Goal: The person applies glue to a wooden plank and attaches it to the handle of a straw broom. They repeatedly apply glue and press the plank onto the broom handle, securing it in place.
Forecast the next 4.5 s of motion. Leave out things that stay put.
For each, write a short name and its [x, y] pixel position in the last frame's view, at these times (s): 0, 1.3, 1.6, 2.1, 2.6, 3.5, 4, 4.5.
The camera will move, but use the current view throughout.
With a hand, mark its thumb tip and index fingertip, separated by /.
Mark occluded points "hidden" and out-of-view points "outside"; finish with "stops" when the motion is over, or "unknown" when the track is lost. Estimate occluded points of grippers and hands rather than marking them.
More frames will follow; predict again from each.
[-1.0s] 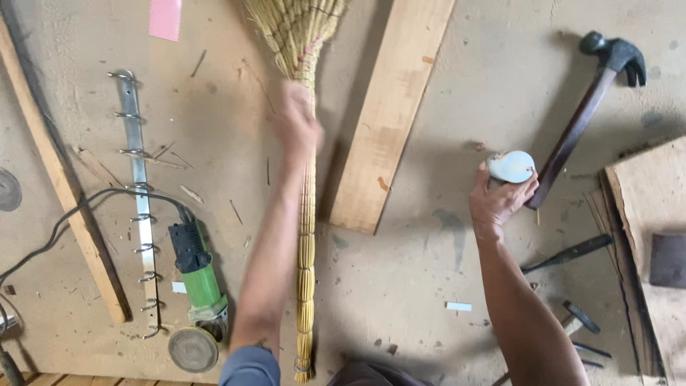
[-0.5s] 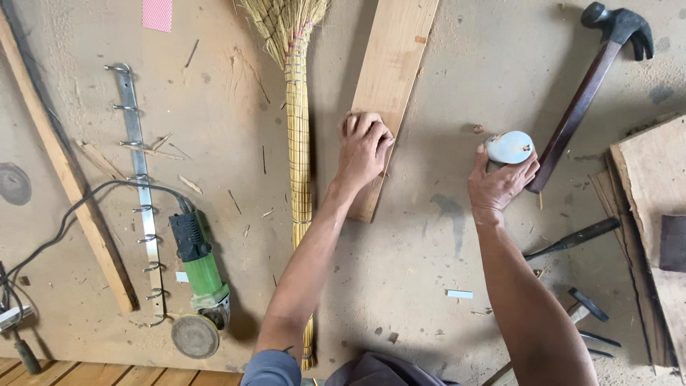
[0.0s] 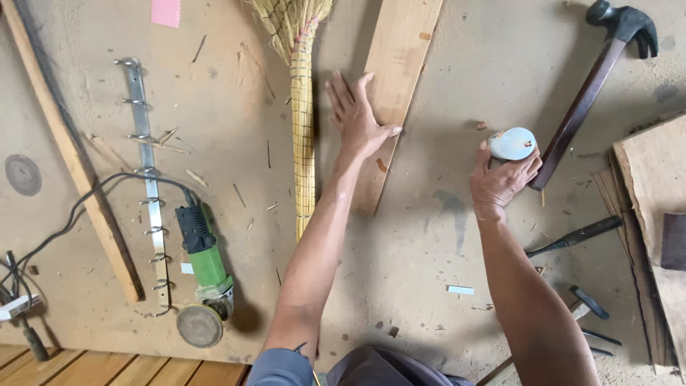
white plastic glue bottle: [511, 146] [509, 149] [459, 169] [433, 160] [429, 155] [432, 154] [430, 154] [425, 157]
left hand: [400, 132]/[369, 75] [369, 188]/[338, 156] [360, 216]/[328, 191] [358, 212]/[327, 187] stops
right hand: [485, 147]/[530, 143] [483, 153]/[523, 141] [436, 187]/[462, 165] [428, 179]/[445, 155] [425, 175]/[441, 152] [428, 176]/[444, 150] [432, 172]/[444, 145] [425, 175]/[441, 148]

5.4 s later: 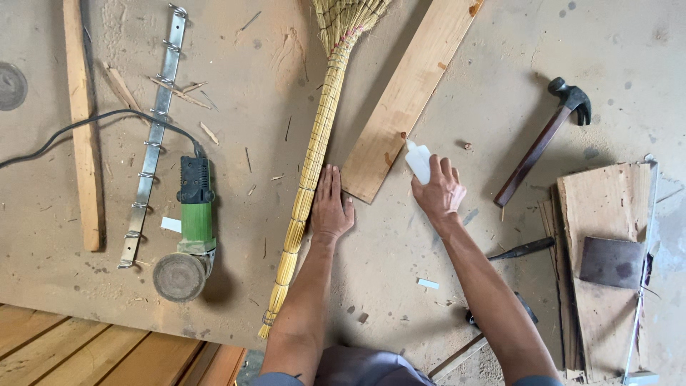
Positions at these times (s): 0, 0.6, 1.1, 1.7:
white plastic glue bottle: [418, 162] [471, 219] [497, 247] [548, 346]
light wooden plank with glue spots: [407, 90] [407, 90] [406, 137] [382, 189]
left hand: [349, 201]/[337, 168] [374, 207]/[337, 167] [368, 252]/[332, 217] [330, 301]/[334, 293]
right hand: [415, 179]/[431, 161] [452, 214]/[485, 216] [471, 242]/[504, 246] [532, 333]/[565, 353]

